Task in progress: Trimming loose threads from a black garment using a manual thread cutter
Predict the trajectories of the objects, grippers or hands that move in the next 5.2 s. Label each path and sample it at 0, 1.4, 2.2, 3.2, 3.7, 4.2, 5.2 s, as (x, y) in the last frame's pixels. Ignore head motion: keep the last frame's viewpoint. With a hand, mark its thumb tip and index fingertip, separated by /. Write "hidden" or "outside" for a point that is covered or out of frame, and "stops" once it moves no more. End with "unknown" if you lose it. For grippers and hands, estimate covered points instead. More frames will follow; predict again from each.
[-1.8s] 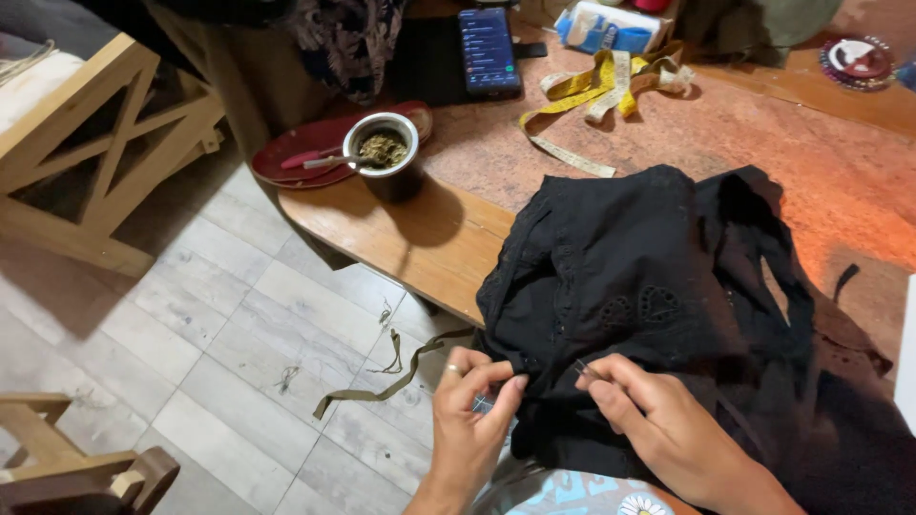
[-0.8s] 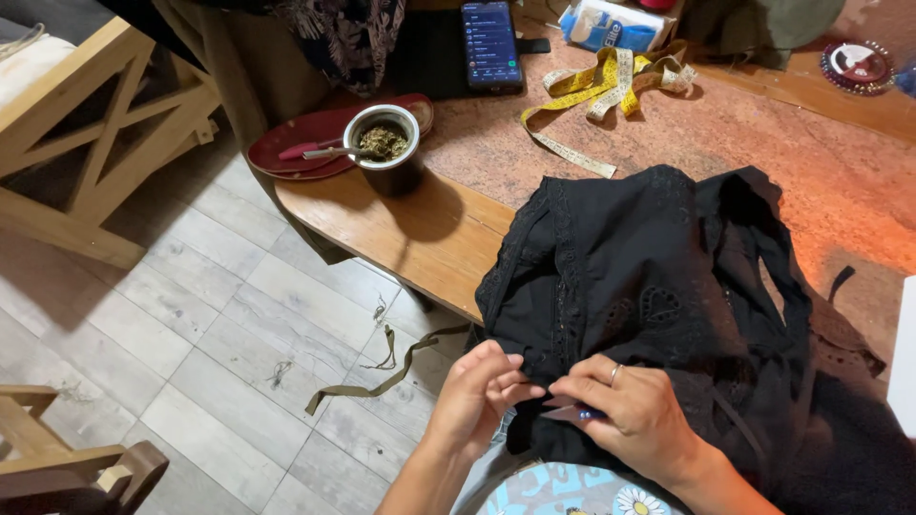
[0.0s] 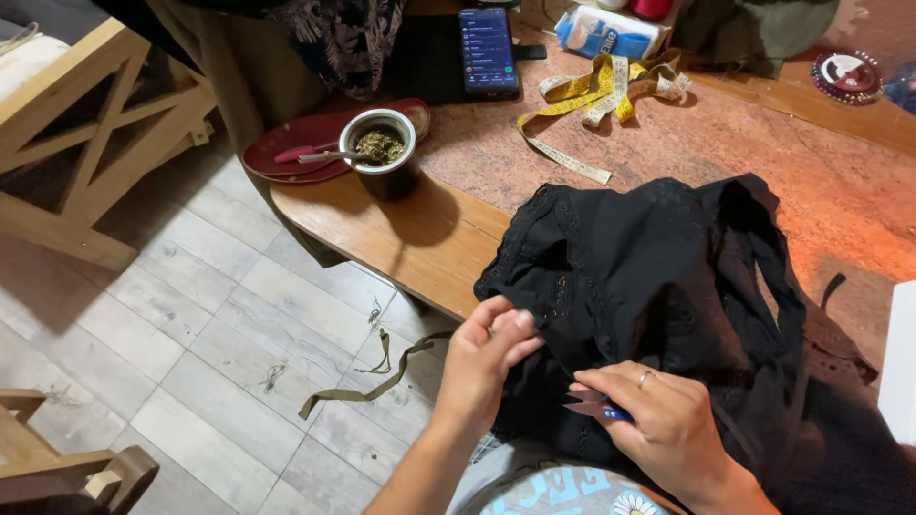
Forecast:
blue thread snips: (601, 409) (579, 290) (582, 319) (604, 324) (576, 388) stops
left hand: (527, 319)/(515, 314) (544, 349)/(551, 340) (529, 341)/(518, 327) (528, 338)/(524, 339) (533, 339)/(529, 342) stops
right hand: (587, 401)/(581, 380) (540, 315)/(559, 301) (541, 335)/(557, 325) (575, 330)/(568, 321) (569, 353)/(544, 384) stops

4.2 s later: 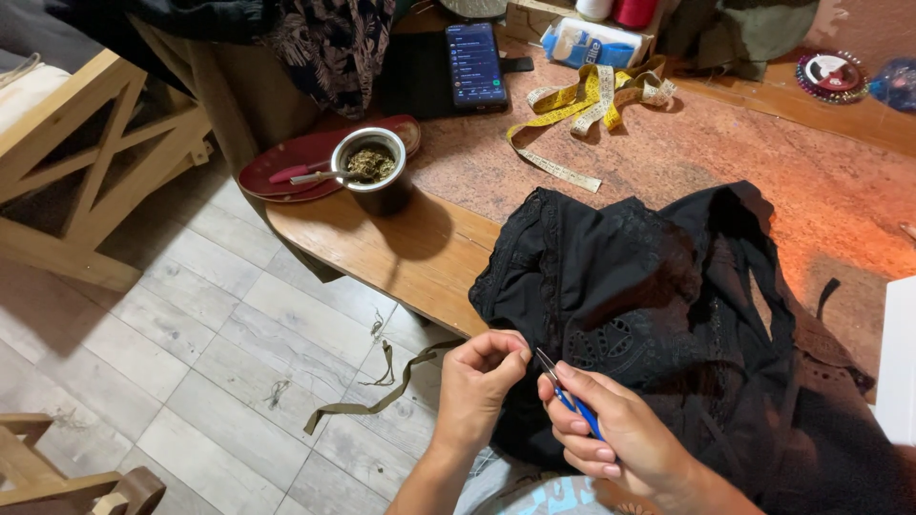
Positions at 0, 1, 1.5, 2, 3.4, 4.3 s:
blue thread snips: (568, 392) (568, 394) (551, 369) (568, 396) (569, 392) (560, 393)
right hand: (563, 364)/(542, 396) (559, 365)/(547, 396) (551, 371)/(555, 398) (559, 365)/(543, 403) (559, 364)/(549, 396) (545, 370)/(543, 402)

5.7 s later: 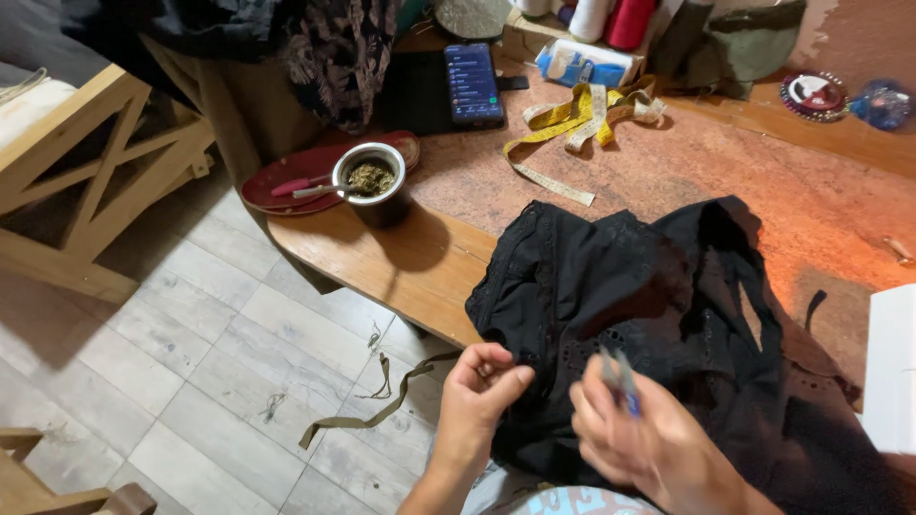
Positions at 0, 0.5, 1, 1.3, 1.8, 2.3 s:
blue thread snips: (624, 385) (616, 363) (608, 344) (604, 333) (548, 351) (550, 359)
left hand: (527, 372)/(506, 359) (506, 349)/(510, 347) (497, 342)/(504, 340) (511, 352)/(503, 344) (508, 359)/(511, 351) (506, 358)/(505, 356)

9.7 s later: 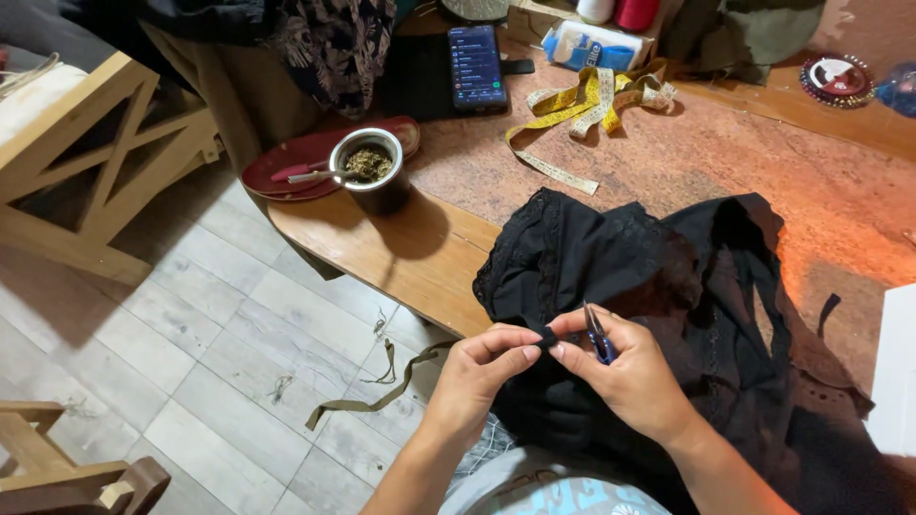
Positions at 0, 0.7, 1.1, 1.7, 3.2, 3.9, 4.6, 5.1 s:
blue thread snips: (598, 336) (604, 338) (601, 339) (596, 343) (605, 389) (610, 378) (637, 366) (587, 398)
left hand: (536, 352)/(539, 341) (536, 374)/(535, 366) (527, 361)/(531, 364) (523, 358)/(531, 363) (551, 382)/(548, 365) (553, 375)/(551, 370) (550, 368)/(544, 375) (551, 368)/(543, 378)
right hand: (554, 347)/(553, 334) (568, 349)/(568, 340) (567, 350)/(569, 342) (565, 350)/(568, 348) (566, 383)/(565, 382) (569, 381)/(573, 385) (619, 371)/(603, 374) (569, 389)/(570, 427)

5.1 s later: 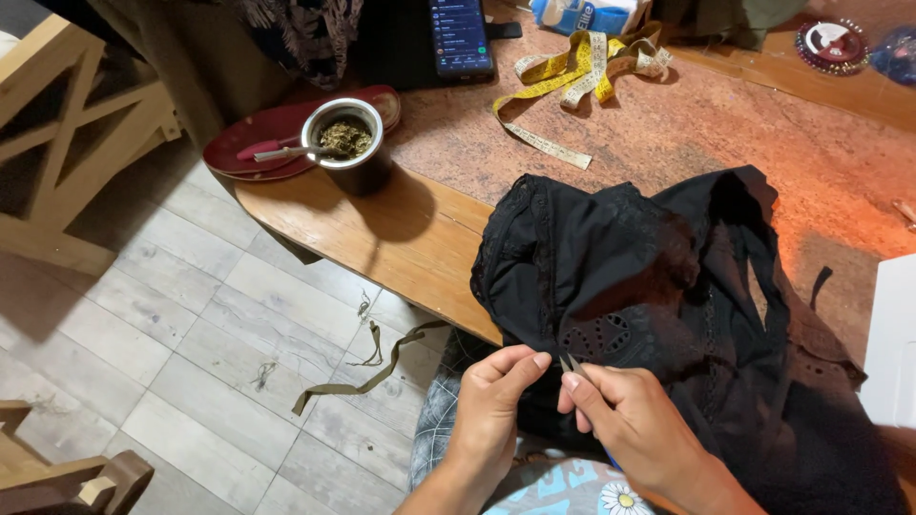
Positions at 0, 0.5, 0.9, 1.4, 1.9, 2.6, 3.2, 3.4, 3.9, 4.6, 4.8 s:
blue thread snips: (585, 386) (588, 392) (588, 391) (593, 390) (594, 390) (609, 366) (599, 363) (597, 367) (612, 367) (606, 365) (599, 354)
left hand: (549, 357)/(541, 367) (549, 358)/(540, 370) (548, 358)/(541, 368) (548, 358)/(538, 370) (549, 358)/(539, 370) (552, 364)/(541, 376) (556, 369)/(553, 376) (555, 369)/(551, 375) (555, 368)/(550, 375) (554, 378)/(550, 386) (550, 373)/(548, 377)
right hand: (568, 378)/(569, 416) (567, 377)/(570, 418) (568, 374)/(571, 414) (577, 372)/(579, 412) (578, 370)/(579, 409) (571, 371)/(572, 364) (575, 364)/(573, 372) (574, 373)/(577, 389) (563, 385)/(568, 367) (574, 371)/(579, 381) (574, 372)/(572, 376)

